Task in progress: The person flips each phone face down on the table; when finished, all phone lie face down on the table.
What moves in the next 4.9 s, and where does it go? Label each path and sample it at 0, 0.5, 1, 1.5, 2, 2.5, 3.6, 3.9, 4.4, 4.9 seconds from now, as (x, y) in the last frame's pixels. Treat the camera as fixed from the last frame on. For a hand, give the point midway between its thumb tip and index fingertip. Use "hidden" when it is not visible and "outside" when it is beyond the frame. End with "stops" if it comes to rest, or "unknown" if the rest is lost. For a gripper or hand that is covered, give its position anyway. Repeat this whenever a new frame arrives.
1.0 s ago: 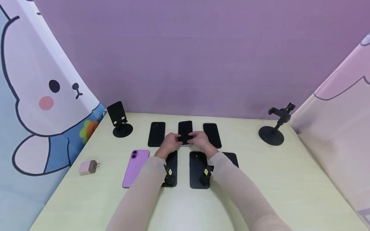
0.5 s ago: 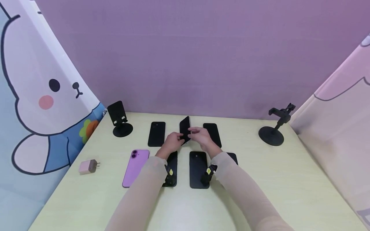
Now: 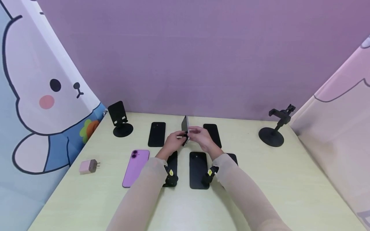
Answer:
left hand: (185, 134) (185, 131) (184, 129) (181, 130) (178, 135) (178, 137) (184, 136) (200, 138) (209, 141) (208, 141)
right hand: (187, 131) (188, 131) (186, 133) (184, 136) (183, 138) (183, 139) (193, 137) (209, 137) (214, 140) (214, 140)

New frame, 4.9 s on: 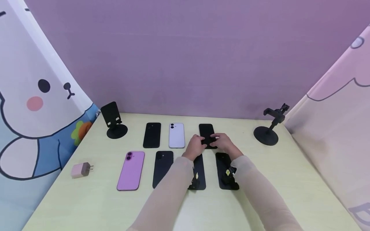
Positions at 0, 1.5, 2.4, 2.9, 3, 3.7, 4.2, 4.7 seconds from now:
left hand: (204, 141) (208, 135) (207, 131) (205, 133) (203, 134) (200, 139) stops
right hand: (210, 140) (212, 131) (208, 134) (207, 138) (207, 138) (206, 141) stops

